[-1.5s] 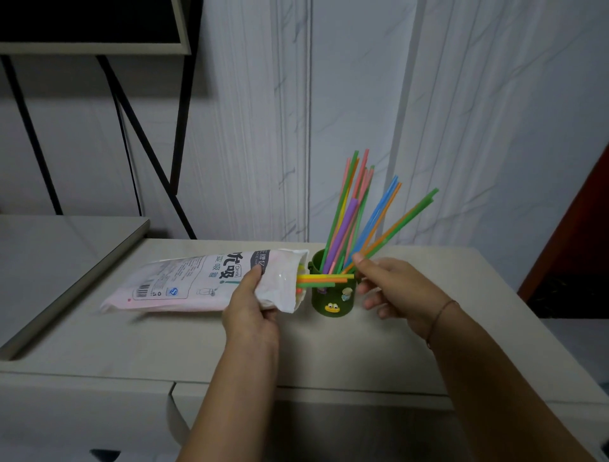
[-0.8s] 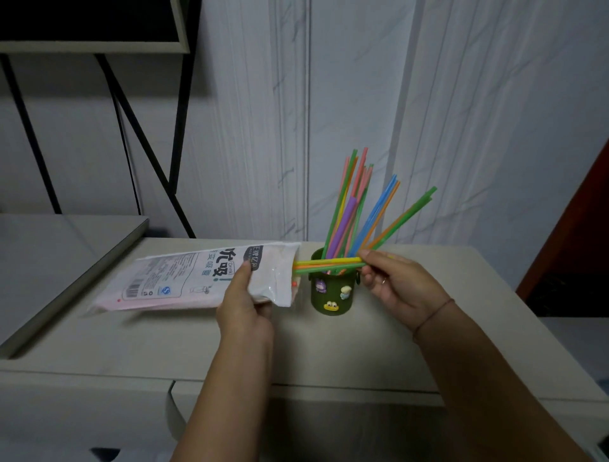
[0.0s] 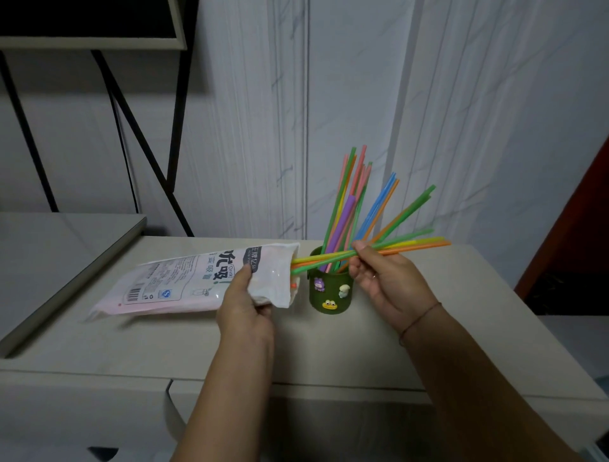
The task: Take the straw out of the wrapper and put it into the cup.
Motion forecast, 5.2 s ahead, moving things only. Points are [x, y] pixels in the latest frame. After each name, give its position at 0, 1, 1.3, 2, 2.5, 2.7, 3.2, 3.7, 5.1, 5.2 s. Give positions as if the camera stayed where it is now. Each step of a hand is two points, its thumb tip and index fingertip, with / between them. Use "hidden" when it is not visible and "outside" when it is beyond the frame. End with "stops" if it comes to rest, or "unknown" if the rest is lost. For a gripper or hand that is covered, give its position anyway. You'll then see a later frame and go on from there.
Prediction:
white plastic straw bag: [202, 281] [201, 285] [203, 284] [212, 282] [197, 255] [186, 229] [195, 257] [204, 278] [213, 281] [208, 283]
bunch of yellow, orange and green straws: [369, 251] [403, 226] [381, 230] [380, 229] [389, 230] stops
bunch of red, orange and green straws: hidden hidden hidden hidden hidden hidden [318, 263] [312, 261] [382, 243] [387, 239]
left hand: [257, 262]/[245, 261] [251, 265]/[242, 265] [255, 264]/[244, 265] [262, 263]/[254, 263] [263, 254]/[249, 251] [271, 246]/[249, 237] [267, 256]/[249, 250] [257, 258]/[249, 253] [267, 265]/[259, 264] [261, 265]/[251, 263]
right hand: [355, 241]/[351, 243] [373, 235]/[371, 238] [353, 247]/[355, 251] [363, 242]/[365, 251] [329, 266]/[316, 288] [319, 265]/[293, 278] [320, 258]/[307, 257] [331, 258]/[330, 259] [338, 244]/[331, 243] [353, 237]/[347, 238]

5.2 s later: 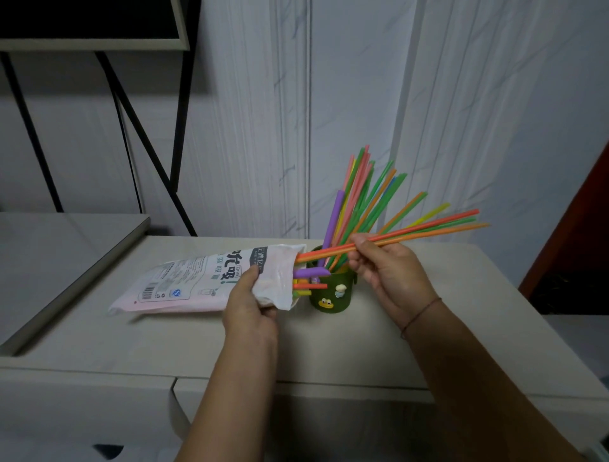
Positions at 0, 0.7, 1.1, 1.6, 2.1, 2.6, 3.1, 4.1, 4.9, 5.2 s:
white plastic straw bag: [211, 282] [214, 281] [220, 276] [219, 273] [218, 269] [199, 276] [212, 280] [212, 281] [223, 276] [200, 288]
bunch of red, orange and green straws: [390, 238] [386, 220] stops
bunch of purple, orange and yellow straws: [312, 272] [311, 274] [315, 272] [318, 272] [323, 277] [333, 264] [342, 264] [343, 259] [371, 250] [385, 241]
left hand: [264, 264]/[255, 262] [264, 266]/[257, 263] [268, 262]/[261, 259] [271, 261]/[264, 257] [276, 260]/[267, 257] [256, 261]/[244, 260] [268, 266]/[258, 265] [269, 266]/[257, 264] [279, 264]/[268, 262] [253, 266]/[242, 267]
right hand: [355, 236]/[350, 237] [348, 247]/[351, 247] [365, 232]/[366, 247] [347, 245]/[347, 267] [309, 279]/[312, 270] [361, 258]/[357, 255] [337, 248]/[327, 253] [314, 264]/[310, 254] [332, 245]/[325, 246] [376, 229]/[367, 233]

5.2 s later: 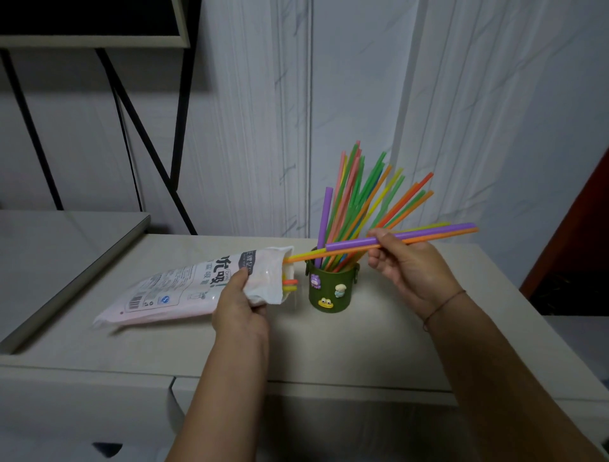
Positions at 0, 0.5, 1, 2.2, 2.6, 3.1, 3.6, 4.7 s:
white plastic straw bag: [200, 287] [199, 286] [210, 283] [212, 275] [194, 226] [200, 260] [207, 278] [206, 280]
bunch of purple, orange and yellow straws: [385, 241] [432, 235] [391, 231] [357, 223] stops
bunch of yellow, red and green straws: hidden hidden hidden hidden [321, 297] [325, 281] [336, 254] [361, 245]
left hand: [253, 266]/[242, 266] [251, 266]/[240, 264] [262, 267]/[251, 267] [269, 262]/[258, 261] [281, 248]/[261, 242] [275, 257]/[256, 252] [259, 257]/[250, 254] [263, 262]/[247, 260]
right hand: [376, 229]/[367, 232] [422, 223]/[414, 224] [364, 236]/[361, 238] [346, 264]/[348, 284] [319, 264]/[296, 278] [318, 265]/[312, 269] [354, 238]/[351, 239] [344, 237]/[338, 240]

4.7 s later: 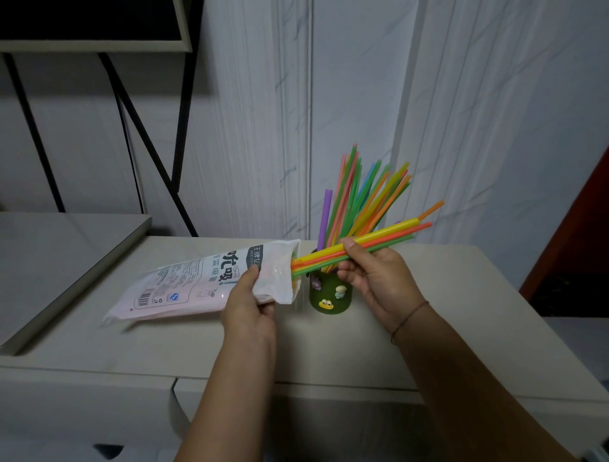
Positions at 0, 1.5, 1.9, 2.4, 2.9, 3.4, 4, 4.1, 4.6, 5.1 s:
white plastic straw bag: [207, 282] [204, 283] [206, 283] [206, 283] [209, 282] [204, 265] [195, 225] [197, 223] [204, 248] [197, 278]
bunch of yellow, red and green straws: [362, 247] [389, 227] [382, 227] [380, 227] [373, 234] [381, 229] stops
bunch of pink, green and orange straws: hidden hidden hidden hidden hidden hidden [324, 279] [325, 279] [324, 265] [328, 261]
left hand: [264, 264]/[249, 262] [259, 266]/[248, 262] [260, 266]/[247, 262] [261, 265]/[246, 265] [265, 266]/[253, 265] [269, 257]/[254, 253] [284, 248]/[260, 235] [284, 248]/[259, 234] [277, 254]/[256, 245] [256, 262]/[245, 257]
right hand: [344, 238]/[338, 242] [373, 225]/[370, 231] [349, 239]/[348, 246] [374, 230]/[373, 237] [353, 248]/[360, 255] [322, 266]/[316, 285] [329, 257]/[308, 263] [327, 258]/[309, 265] [326, 259]/[322, 255] [356, 250]/[350, 250]

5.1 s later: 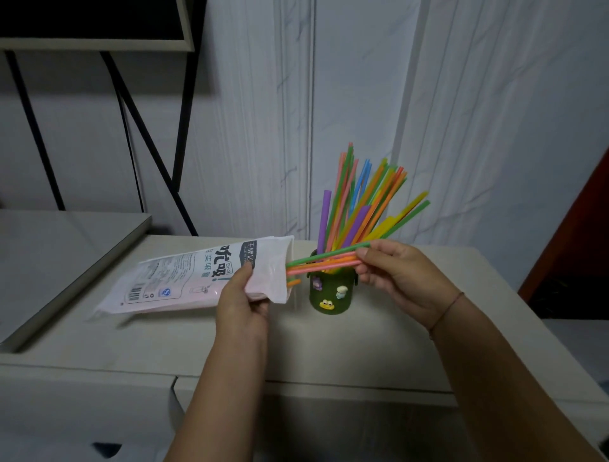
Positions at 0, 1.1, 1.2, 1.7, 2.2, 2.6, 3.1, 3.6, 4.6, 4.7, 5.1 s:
white plastic straw bag: [198, 277] [213, 279] [206, 281] [207, 280] [212, 279] [215, 277] [196, 236] [187, 231] [209, 280] [209, 279] [214, 276]
bunch of pink, green and orange straws: [328, 261] [374, 247] [380, 244] [433, 235] [389, 228] [385, 230] [394, 224] stops
bunch of thick green, pink and thin orange straws: hidden hidden hidden hidden hidden hidden hidden [322, 287] [328, 258] [329, 258] [340, 253]
left hand: [257, 261]/[245, 257] [269, 265]/[255, 260] [263, 264]/[248, 260] [262, 263]/[246, 262] [268, 265]/[257, 260] [269, 263]/[258, 258] [279, 252]/[259, 243] [276, 250]/[248, 240] [269, 268]/[255, 261] [268, 266]/[256, 261] [274, 266]/[263, 261]
right hand: [356, 250]/[351, 250] [339, 243]/[333, 244] [358, 237]/[354, 240] [409, 229]/[405, 234] [356, 246]/[354, 247] [341, 255]/[350, 273] [315, 268]/[294, 282] [317, 270]/[306, 277] [324, 251]/[321, 250] [326, 250]/[323, 250] [324, 245]/[319, 244]

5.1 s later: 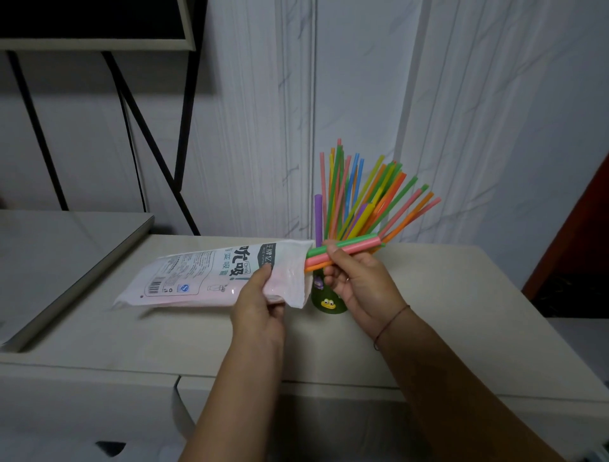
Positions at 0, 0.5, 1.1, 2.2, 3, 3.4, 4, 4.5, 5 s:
white plastic straw bag: [217, 275] [213, 278] [204, 283] [198, 286] [200, 286] [208, 284] [207, 282] [210, 279] [213, 278]
bunch of thick green, pink and thin orange straws: [343, 251] [353, 253] [374, 245] [435, 233] [455, 215] [423, 206] [374, 228] [373, 226] [376, 231]
left hand: [276, 265]/[266, 260] [270, 264]/[256, 262] [258, 265]/[244, 265] [255, 266]/[240, 266] [255, 268]/[240, 269] [263, 268]/[248, 267] [261, 266]/[246, 265] [264, 266]/[252, 263] [269, 266]/[258, 264]
right hand: [327, 244]/[322, 243] [344, 241]/[345, 242] [344, 241]/[344, 244] [415, 221]/[416, 229] [431, 206]/[430, 212] [388, 215]/[392, 221] [346, 239]/[350, 243] [363, 230]/[364, 236] [379, 206]/[382, 221]

